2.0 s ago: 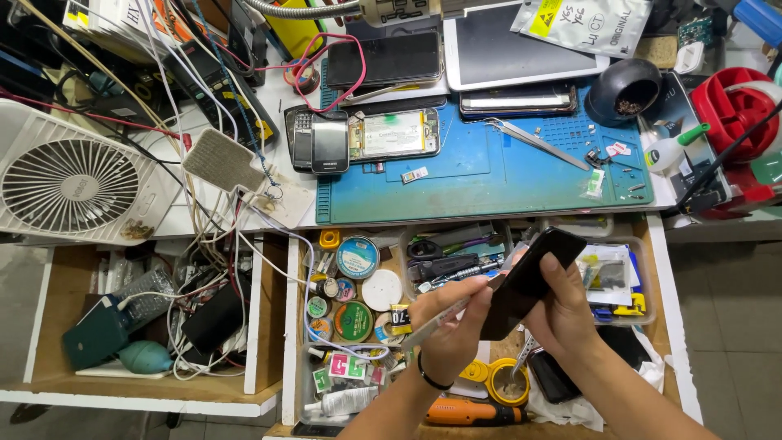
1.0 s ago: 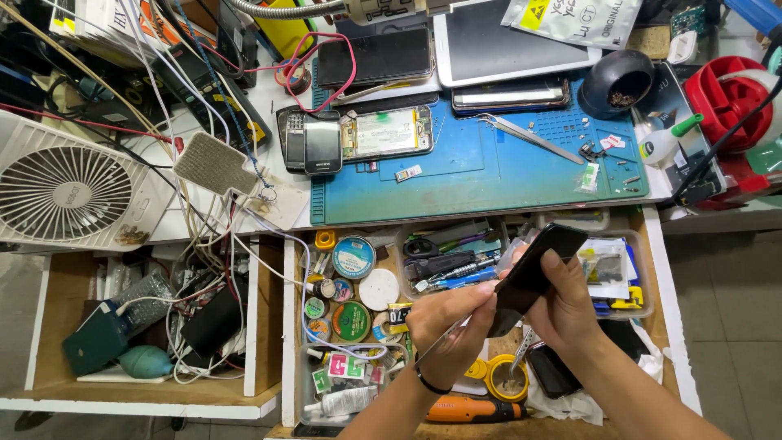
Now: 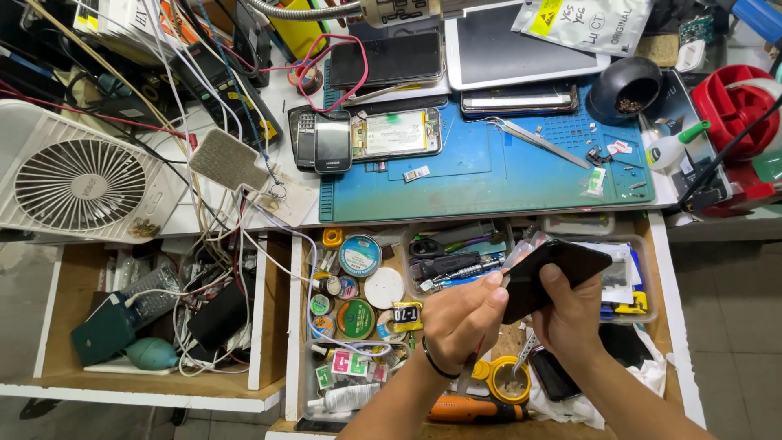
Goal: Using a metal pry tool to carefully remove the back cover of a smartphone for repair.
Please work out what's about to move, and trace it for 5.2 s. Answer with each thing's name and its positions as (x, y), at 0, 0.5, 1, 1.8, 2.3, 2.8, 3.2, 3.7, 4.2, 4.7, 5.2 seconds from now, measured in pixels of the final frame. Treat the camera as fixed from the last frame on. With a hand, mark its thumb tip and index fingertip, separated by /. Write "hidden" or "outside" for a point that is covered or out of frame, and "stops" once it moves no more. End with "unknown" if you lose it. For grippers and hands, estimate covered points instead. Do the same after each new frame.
black smartphone: (547, 276) (546, 279) (535, 274) (533, 280) (539, 280) (545, 273) (535, 292) (535, 282) stops
flat metal pry tool: (484, 330) (465, 321) (456, 309) (456, 313) (428, 286) (405, 263) (429, 273) (450, 325) (463, 332) (464, 333) (460, 324)
left hand: (500, 296)/(503, 293) (501, 287)/(496, 284) (495, 281)/(494, 277) (491, 283)/(490, 279) (505, 292)/(503, 284) (424, 249)/(428, 245) (458, 264)/(461, 251) (494, 295)/(492, 286) (501, 299)/(498, 289) (498, 285)/(496, 279) (498, 289)/(495, 280)
right hand: (546, 264)/(547, 264) (544, 266)/(539, 271) (540, 255)/(535, 248) (542, 258)/(546, 246) (542, 258)/(555, 245) (575, 233)/(559, 238) (562, 247)/(544, 249) (545, 261)/(538, 253) (544, 263)/(541, 254) (542, 272)/(558, 264) (542, 268)/(553, 258)

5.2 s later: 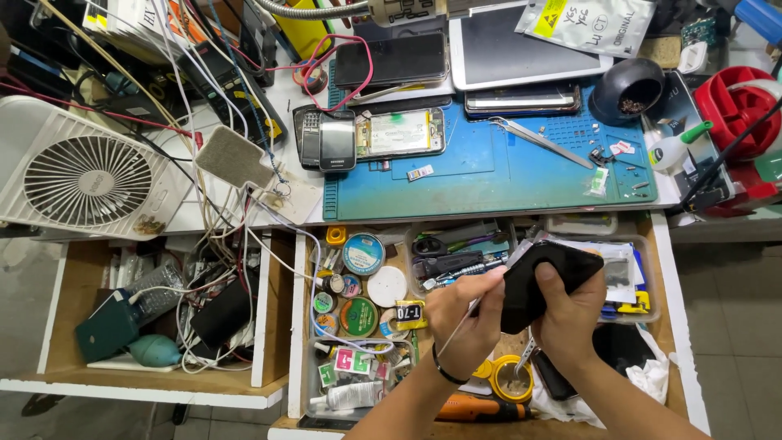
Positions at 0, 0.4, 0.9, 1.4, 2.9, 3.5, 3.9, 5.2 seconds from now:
black smartphone: (542, 281) (550, 279) (545, 280) (532, 279) (507, 293) (505, 300) (505, 302) (530, 278)
flat metal pry tool: (464, 318) (481, 319) (469, 305) (455, 296) (460, 291) (470, 293) (474, 293) (449, 309)
left hand: (502, 283)/(500, 275) (511, 276)/(506, 275) (499, 267)/(501, 271) (495, 267)/(498, 260) (497, 282)/(490, 255) (504, 284)/(491, 260) (504, 284)/(493, 260) (483, 281)/(487, 261)
right hand: (545, 265)/(556, 256) (542, 268)/(569, 267) (534, 261)/(560, 273) (527, 251)/(545, 258) (498, 292)/(507, 212) (497, 296)/(491, 223) (494, 309)/(493, 219) (522, 277)/(550, 216)

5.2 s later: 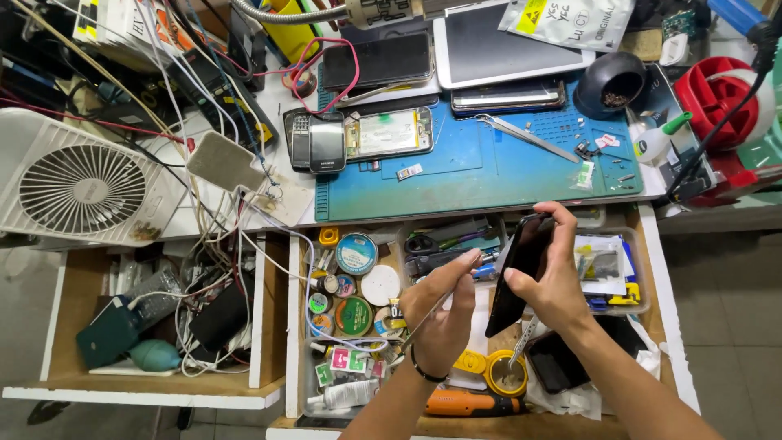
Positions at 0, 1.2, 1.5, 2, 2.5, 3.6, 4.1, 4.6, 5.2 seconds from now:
black smartphone: (518, 274) (504, 281) (507, 275) (504, 289) (504, 296) (514, 291) stops
flat metal pry tool: (436, 307) (444, 301) (458, 314) (440, 305) (439, 305) (446, 313) (452, 313) (456, 322) (430, 295)
left hand: (469, 278)/(471, 258) (475, 276)/(470, 261) (482, 279)/(478, 270) (468, 273)/(463, 266) (471, 278)/(466, 269) (473, 273)/(472, 267) (475, 272)/(475, 268) (479, 279)/(477, 274) (471, 264)/(473, 259)
right hand: (510, 273)/(535, 212) (489, 287)/(514, 223) (482, 286)/(517, 226) (501, 264)/(516, 220) (509, 250)/(510, 247) (539, 272)/(532, 261) (548, 280)/(528, 264) (545, 289)/(530, 269) (547, 258)/(513, 255)

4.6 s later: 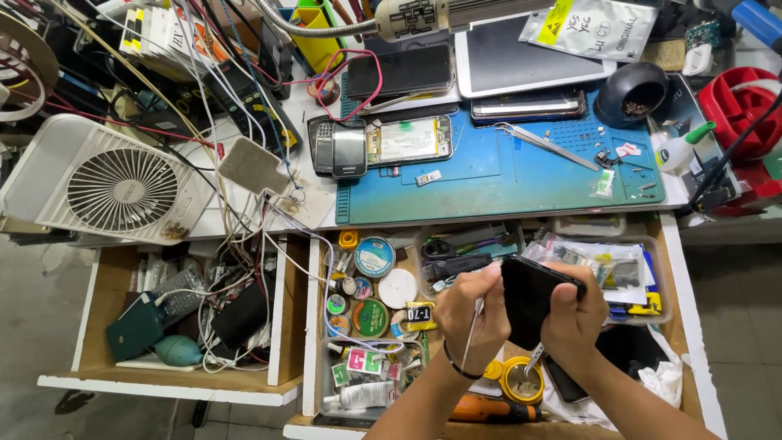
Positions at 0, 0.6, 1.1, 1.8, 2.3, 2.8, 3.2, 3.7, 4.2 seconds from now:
black smartphone: (535, 299) (531, 298) (541, 301) (527, 288) (529, 274) (534, 276) (543, 276) (538, 276) (535, 277)
flat metal pry tool: (474, 320) (448, 293) (445, 274) (463, 286) (500, 318) (508, 329) (516, 331) (519, 317) (490, 318)
left hand: (499, 278)/(497, 274) (490, 264)/(492, 259) (496, 272)/(492, 253) (505, 272)/(499, 262) (524, 295)/(517, 288) (534, 300)/(525, 294) (542, 304)/(532, 294) (536, 306)/(531, 290) (528, 296)/(521, 279)
right hand: (564, 292)/(549, 273) (568, 261)/(532, 258) (561, 237)/(527, 253) (544, 246)/(537, 222) (519, 290)/(520, 234) (520, 291)/(529, 242) (526, 291)/(548, 246) (529, 285)/(547, 248) (519, 288)/(542, 251)

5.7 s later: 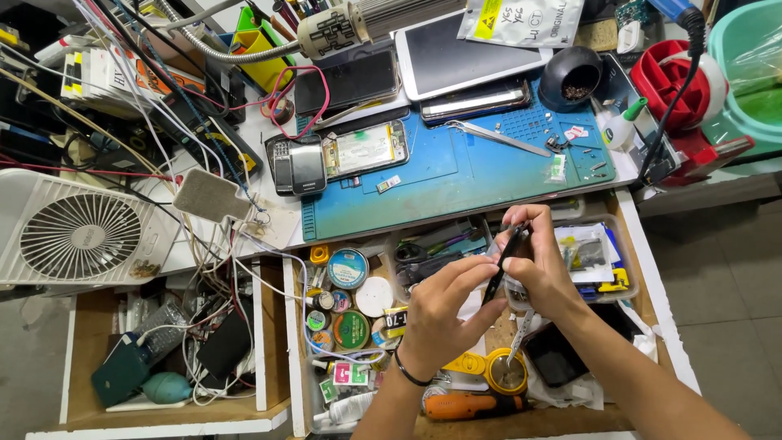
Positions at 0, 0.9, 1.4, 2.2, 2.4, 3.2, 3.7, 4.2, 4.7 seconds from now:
black smartphone: (506, 262) (548, 231) (531, 242) (517, 250) (517, 252) (510, 257) (506, 258) (501, 259) (499, 259)
flat metal pry tool: hidden hidden (405, 252) hidden hidden hidden hidden (456, 320) (456, 324)
left hand: (505, 298)/(494, 268) (448, 287)/(441, 275) (417, 249)/(413, 256) (479, 297)/(481, 288) (479, 299)/(482, 290) (481, 298)/(480, 294) (481, 299)/(478, 293) (477, 294)/(470, 292) (478, 300)/(471, 296)
right hand: (507, 259)/(514, 226) (574, 208)/(595, 184) (557, 213)/(576, 190) (523, 244)/(543, 215) (520, 248)/(542, 217) (516, 252)/(528, 224) (511, 252)/(522, 224) (500, 260)/(510, 224) (492, 272)/(506, 226)

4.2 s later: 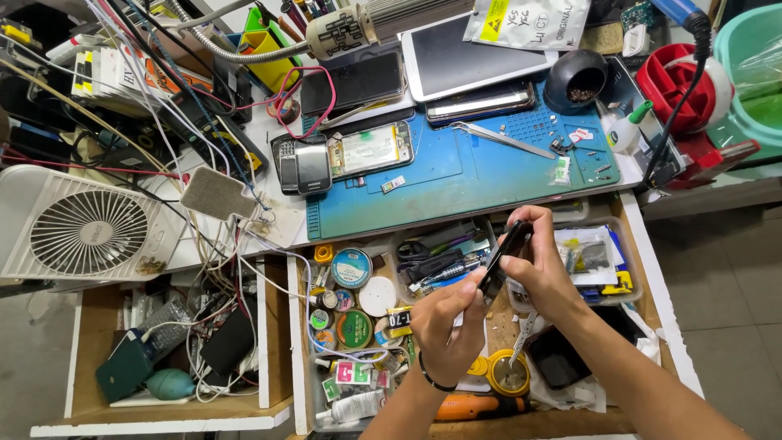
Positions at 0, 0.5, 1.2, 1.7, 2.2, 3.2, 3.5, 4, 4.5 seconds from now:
black smartphone: (505, 259) (502, 259) (499, 267) (500, 265) (504, 263) (495, 283) (497, 283) (497, 274) (500, 293)
flat metal pry tool: (459, 319) (460, 323) (454, 323) (457, 324) (468, 327) (453, 328) (455, 328) (453, 335) (428, 328)
left hand: (480, 293)/(474, 291) (481, 299)/(474, 295) (474, 295)/(469, 292) (480, 301)/(472, 295) (494, 307)/(486, 298) (474, 305)/(475, 289) (474, 304)/(476, 290) (472, 297)/(472, 291) (462, 295)/(456, 293)
right hand: (504, 260)/(514, 224) (495, 272)/(510, 226) (482, 280)/(506, 233) (487, 279)/(500, 234) (498, 279)/(506, 238) (486, 285)/(494, 244) (486, 284)/(497, 242) (477, 282)/(494, 242) (504, 262)/(507, 245)

